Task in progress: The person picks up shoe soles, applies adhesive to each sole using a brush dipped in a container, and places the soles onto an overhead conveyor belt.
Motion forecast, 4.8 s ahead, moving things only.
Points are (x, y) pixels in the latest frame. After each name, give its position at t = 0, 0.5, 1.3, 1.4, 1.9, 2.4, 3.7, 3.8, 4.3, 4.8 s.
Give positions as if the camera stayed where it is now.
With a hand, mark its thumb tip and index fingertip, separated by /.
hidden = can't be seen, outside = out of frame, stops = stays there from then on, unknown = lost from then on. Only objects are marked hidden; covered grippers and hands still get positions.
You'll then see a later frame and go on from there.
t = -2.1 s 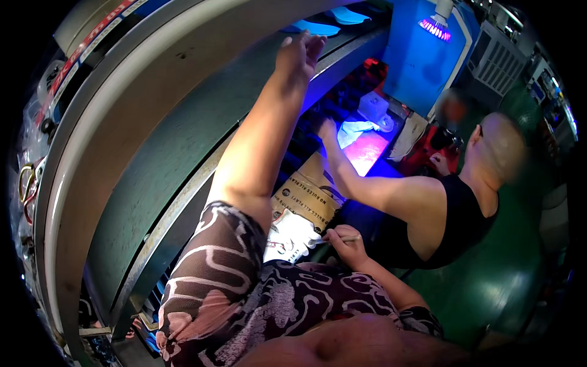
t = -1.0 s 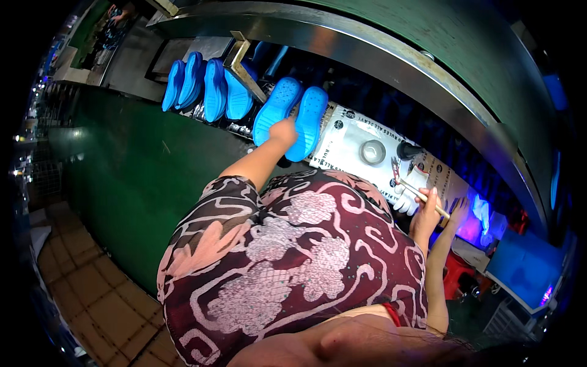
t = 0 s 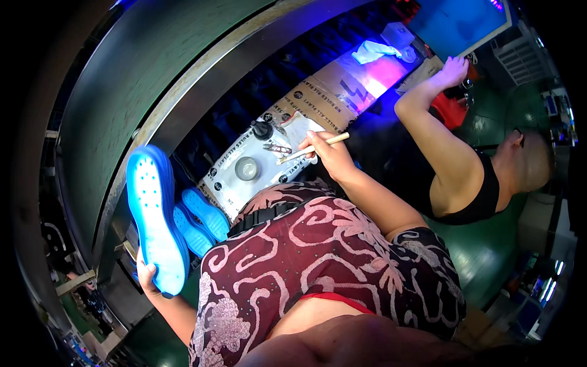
wooden-handled glue brush: (314, 148) (332, 148) (358, 149) (357, 151) (324, 153) (326, 155) (298, 161) (302, 159) (294, 165) (300, 161)
stacked blue shoe soles: (158, 220) (139, 138) (164, 106) (161, 112) (134, 203) (152, 190) (193, 143) (195, 144) (194, 149) (201, 165)
left hand: (153, 266)/(155, 235) (116, 187)/(125, 170) (145, 148)/(157, 139) (142, 163)/(153, 150) (157, 249)/(151, 224) (176, 224)/(173, 204) (240, 173)/(230, 161) (242, 174)/(231, 161) (246, 170)/(238, 159) (247, 169)/(240, 160)

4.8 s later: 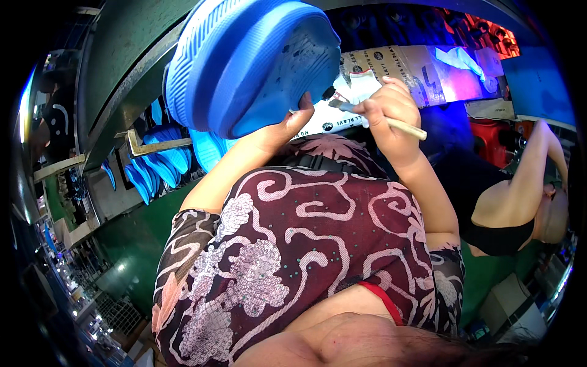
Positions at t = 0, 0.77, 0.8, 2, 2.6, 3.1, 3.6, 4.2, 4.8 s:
wooden-handled glue brush: (379, 117) (461, 115) (463, 116) (411, 110) (363, 100) (370, 98) (331, 100) (341, 104) (342, 110)
stacked blue shoe soles: (257, 69) (322, 14) (336, 17) hidden hidden hidden hidden hidden hidden
stacked blue shoe soles: (207, 150) (207, 150) (207, 150) (207, 150) (203, 140) (185, 150) (186, 81) (203, 66) (202, 70)
left hand: (308, 97)/(305, 84) (316, 79)/(305, 41) (322, 78)/(316, 42) (221, 148)/(215, 147) (211, 154)/(191, 158) (209, 161)/(210, 152) (248, 109)/(238, 94) (260, 105)/(254, 90) (266, 101)/(253, 84)
right hand: (361, 103)/(366, 110) (482, 105)/(449, 103) (487, 108)/(452, 104) (408, 95)/(389, 105) (370, 82)/(354, 97) (374, 79)/(358, 93) (312, 94)/(316, 99) (317, 99)/(328, 100) (321, 102)/(330, 106)

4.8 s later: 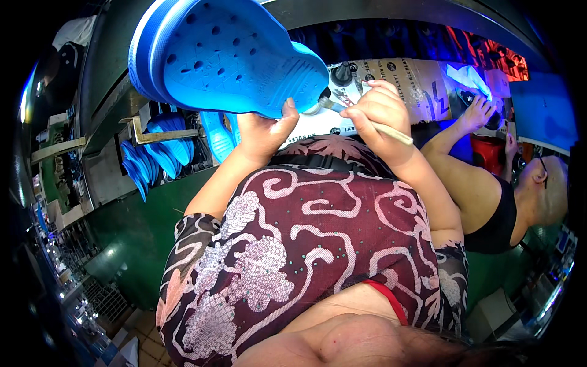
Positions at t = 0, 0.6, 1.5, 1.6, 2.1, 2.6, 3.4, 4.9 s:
wooden-handled glue brush: (367, 121) (372, 117) (419, 139) (423, 153) (406, 140) (373, 113) (302, 98) (365, 115)
stacked blue shoe soles: (225, 123) (225, 123) (225, 123) (225, 123) (225, 123) (228, 123) (210, 141) (242, 35)
right hand: (349, 111)/(355, 116) (361, 104)/(361, 110) (415, 135)/(411, 141) (422, 141)/(416, 146) (403, 125)/(398, 133) (374, 97)/(361, 107) (294, 97)/(296, 98) (352, 100)/(349, 106)

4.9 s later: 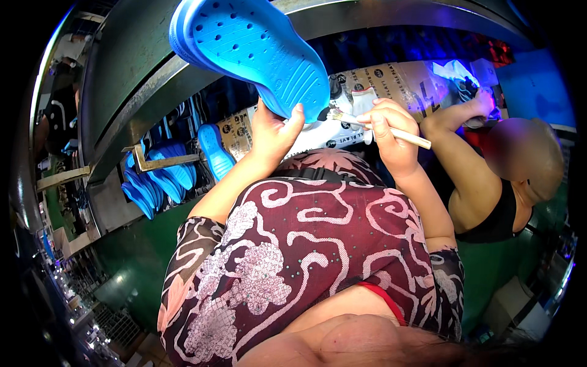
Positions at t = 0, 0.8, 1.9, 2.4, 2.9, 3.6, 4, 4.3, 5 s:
wooden-handled glue brush: (381, 128) (369, 133) (378, 135) (409, 144) (420, 157) (395, 134) (363, 126) (362, 126) (320, 136)
stacked blue shoe soles: (260, 57) (246, 79) (254, 84) (259, 51) hidden hidden hidden hidden hidden
stacked blue shoe soles: (216, 151) (216, 151) (216, 151) (216, 151) (216, 151) (216, 151) (200, 158) (169, 194) (182, 134)
left hand: (302, 107)/(282, 85) (297, 119)/(280, 101) (298, 120)/(285, 101) (296, 112)/(290, 94) outside (222, 173)/(207, 178) (224, 167)/(225, 170) (222, 199)/(218, 196) (260, 144)/(243, 128)
right hand: (369, 115)/(365, 120) (350, 123)/(354, 126) (361, 119)/(359, 126) (391, 123)/(387, 129) (419, 143)/(412, 149) (379, 122)/(373, 130) (363, 111)/(354, 122) (358, 110)/(349, 121) (302, 130)/(305, 135)

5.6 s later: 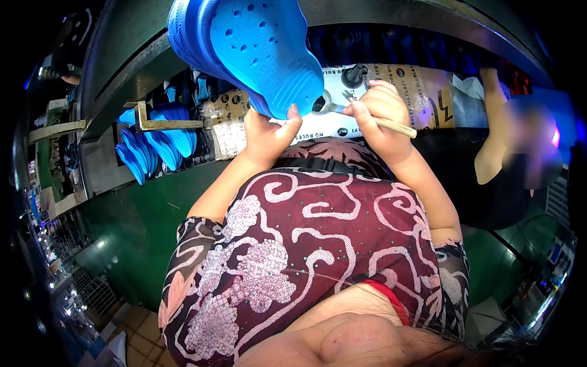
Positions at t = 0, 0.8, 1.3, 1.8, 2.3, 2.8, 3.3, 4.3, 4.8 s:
wooden-handled glue brush: (371, 117) (375, 117) (384, 124) (447, 162) (447, 159) (388, 107) (370, 105) (347, 99) (363, 108)
stacked blue shoe soles: (257, 55) (256, 62) (279, 55) (526, 109) hidden hidden hidden hidden hidden
stacked blue shoe soles: (172, 139) (172, 139) (172, 139) (172, 139) (172, 139) (172, 139) (172, 139) (212, 170) (257, 116)
left hand: (295, 109)/(286, 92) (298, 106)/(289, 90) (310, 106)/(298, 85) (428, 105)/(426, 83) (491, 17)/(490, 16) (207, 88)/(231, 64) (198, 166)/(204, 171) (222, 195)/(221, 182) (237, 152)/(241, 148)
right hand: (349, 108)/(357, 114) (358, 104)/(356, 114) (363, 108)/(367, 116) (448, 145)/(439, 150) (448, 144)/(439, 148) (381, 94)/(372, 104) (373, 86)/(360, 97) (341, 84)/(335, 99) (359, 91)/(354, 103)

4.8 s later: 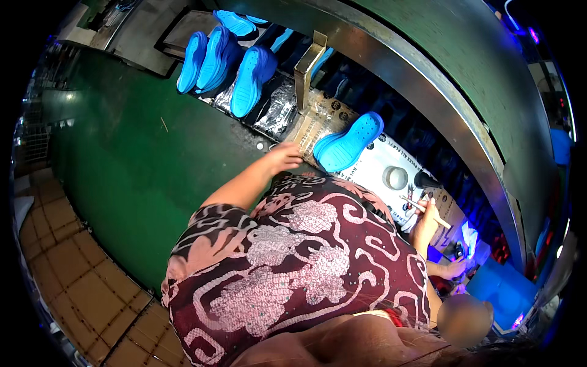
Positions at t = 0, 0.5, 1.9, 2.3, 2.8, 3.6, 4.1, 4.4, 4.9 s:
wooden-handled glue brush: (427, 211) (425, 214) (412, 196) (401, 183) (411, 190) (432, 220) (434, 217) (429, 218) (431, 223)
stacked blue shoe soles: (349, 143) (349, 143) (349, 143) (348, 149) (353, 129) (419, 136) (414, 136) (413, 137) (413, 153)
stacked blue shoe soles: (250, 81) (254, 83) (349, 129) (373, 150) stops
left hand: (297, 148)/(298, 146) (245, 105)/(235, 101) (323, 145)/(322, 132) (336, 154)/(334, 151) (352, 167)/(350, 150) (407, 180)/(413, 160) (404, 179)/(409, 160) (400, 180)/(408, 163) (410, 183)/(422, 176)
right hand: (434, 200)/(423, 202) (433, 202)/(420, 205) (412, 188)/(407, 189) (397, 177)/(397, 178) (412, 183)/(407, 183) (431, 208)/(428, 210) (431, 204)/(430, 209) (427, 208)/(425, 211) (430, 211)/(424, 213)

